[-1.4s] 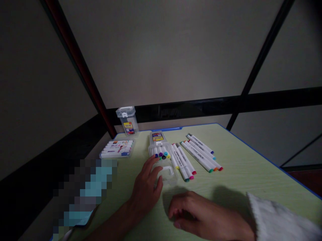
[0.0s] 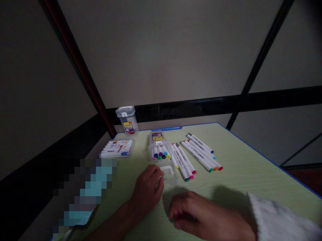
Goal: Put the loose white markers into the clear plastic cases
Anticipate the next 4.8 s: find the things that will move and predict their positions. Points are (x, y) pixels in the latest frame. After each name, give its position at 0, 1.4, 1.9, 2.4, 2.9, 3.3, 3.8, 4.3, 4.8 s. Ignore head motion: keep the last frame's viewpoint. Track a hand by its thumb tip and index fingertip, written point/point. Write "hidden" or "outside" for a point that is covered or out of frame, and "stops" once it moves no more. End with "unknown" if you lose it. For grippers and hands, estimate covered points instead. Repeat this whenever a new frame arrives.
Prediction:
white marker with red cap: (187, 158) (187, 158) (187, 158) (187, 158) (187, 158) (189, 159) (190, 160) (189, 161) (184, 167)
right hand: (178, 226)/(172, 226) (176, 202)/(178, 211) (186, 174)/(186, 180) (203, 160)/(198, 161) (196, 168)/(193, 167) (197, 172)/(190, 164) (196, 173)/(190, 167) (195, 172)/(187, 172) (188, 177)/(180, 177)

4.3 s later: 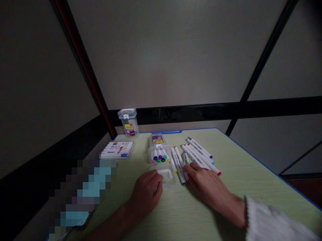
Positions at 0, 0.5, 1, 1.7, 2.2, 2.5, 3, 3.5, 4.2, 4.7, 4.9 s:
white marker with red cap: (188, 165) (183, 170) (179, 177) (178, 184) (180, 190) (179, 192) (178, 184) (176, 176) (175, 173) stops
left hand: (159, 180)/(163, 185) (159, 181)/(163, 187) (165, 192)/(174, 189) (169, 199)/(174, 202) (172, 200)/(180, 200) (171, 202)/(180, 202) (169, 197)/(179, 194) (166, 193)/(177, 184) (165, 192)/(177, 180) stops
right hand: (194, 176)/(186, 175) (186, 180)/(178, 180) (179, 189)/(175, 193) (179, 198)/(174, 199) (183, 201)/(173, 198) (187, 205)/(175, 201) (186, 200)/(172, 194) (181, 191)/(168, 182) (181, 188)/(168, 180) (181, 186)/(168, 179) (183, 184)/(169, 178)

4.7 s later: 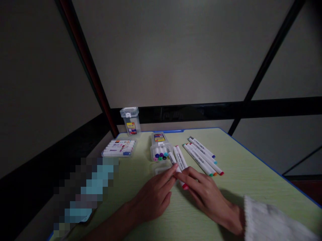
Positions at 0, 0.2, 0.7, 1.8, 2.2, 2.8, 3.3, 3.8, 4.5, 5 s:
white marker with red cap: (178, 170) (178, 169) (176, 166) (175, 166) (175, 164) (174, 163) (173, 161) (172, 160) (171, 158) (170, 157)
left hand: (168, 191)/(180, 179) (168, 191)/(180, 179) (168, 192)/(180, 177) (167, 191)/(179, 177) (166, 189)/(178, 175) (167, 190)/(180, 178) (167, 189)/(180, 174) (165, 185)/(175, 171) (165, 186)/(178, 171) (164, 184)/(176, 168)
right hand: (184, 184)/(171, 178) (186, 182)/(171, 177) (188, 181)/(171, 172) (182, 180)/(170, 171) (182, 181)/(174, 171) (183, 182)/(178, 179) (183, 178)/(179, 174) (180, 175)/(177, 169) (180, 176)/(176, 168) (180, 177)/(174, 166)

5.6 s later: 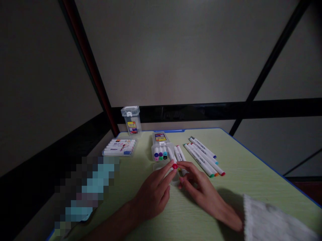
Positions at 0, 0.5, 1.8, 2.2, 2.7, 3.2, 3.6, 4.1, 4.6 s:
white marker with red cap: (172, 157) (170, 155) (169, 152) (169, 151) (168, 150) (168, 149) stops
left hand: (166, 186)/(178, 171) (165, 184)/(178, 167) (166, 184)/(176, 172) (167, 184)/(175, 169) (171, 183)/(175, 165) (173, 184)/(174, 165) (173, 181)/(174, 163) (167, 177)/(170, 172) (168, 183)/(169, 182)
right hand: (181, 178)/(175, 165) (181, 179)/(174, 164) (178, 182)/(174, 185) (179, 184)/(175, 188) (178, 184)/(174, 189) (177, 184)/(174, 189) (178, 185)/(174, 189) (179, 185)/(173, 187) (180, 186)/(174, 185)

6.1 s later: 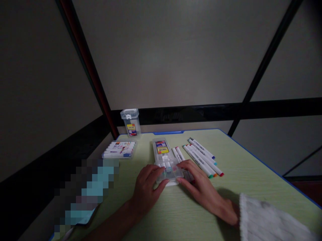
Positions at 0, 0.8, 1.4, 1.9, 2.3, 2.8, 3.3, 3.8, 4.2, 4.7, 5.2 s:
clear plastic marker case with hinged lid and yellow label: (165, 159) (165, 159) (166, 163) (165, 163) (165, 163) (166, 162) (165, 163) (166, 163) (165, 163) (165, 163) (164, 167)
left hand: (166, 177)/(166, 170) (166, 177)/(164, 162) (165, 178)/(164, 169) (166, 178)/(166, 169) (165, 178)/(165, 165) (167, 179)/(170, 170) (166, 179)/(169, 174) (166, 179)/(170, 175) (166, 179)/(170, 175) (163, 179)/(167, 169) (147, 161)/(153, 157)
right hand: (179, 178)/(176, 170) (179, 178)/(176, 161) (179, 177)/(176, 168) (179, 177)/(176, 171) (179, 177)/(176, 171) (179, 177)/(175, 170) (179, 179)/(169, 172) (180, 180)/(168, 174) (179, 179)/(170, 172) (177, 186)/(175, 168) (177, 189)/(174, 170)

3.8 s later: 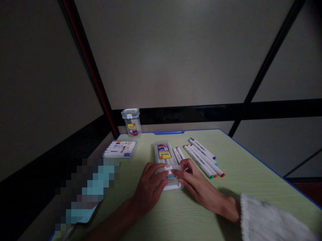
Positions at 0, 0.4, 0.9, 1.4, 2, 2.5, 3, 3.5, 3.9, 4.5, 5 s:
clear plastic marker case with hinged lid and yellow label: (167, 163) (166, 163) (165, 163) (164, 166) (167, 168) (165, 168) (163, 165) (174, 169) (185, 167) (191, 171) (175, 160)
left hand: (167, 179)/(171, 175) (167, 179)/(170, 175) (164, 179)/(167, 169) (148, 160)/(153, 157) (159, 169)/(158, 153) (155, 168)/(157, 156) (157, 165)/(156, 154) (168, 175)/(162, 159) (180, 186)/(178, 163) (185, 191)/(185, 167) (175, 181)/(167, 156)
right hand: (181, 180)/(168, 174) (180, 179)/(171, 172) (178, 186)/(175, 167) (177, 189)/(174, 170) (181, 184)/(179, 166) (183, 184)/(177, 168) (178, 191)/(176, 163) (171, 204)/(165, 172) (189, 183)/(174, 171) (211, 153)/(182, 154) (188, 166)/(177, 156)

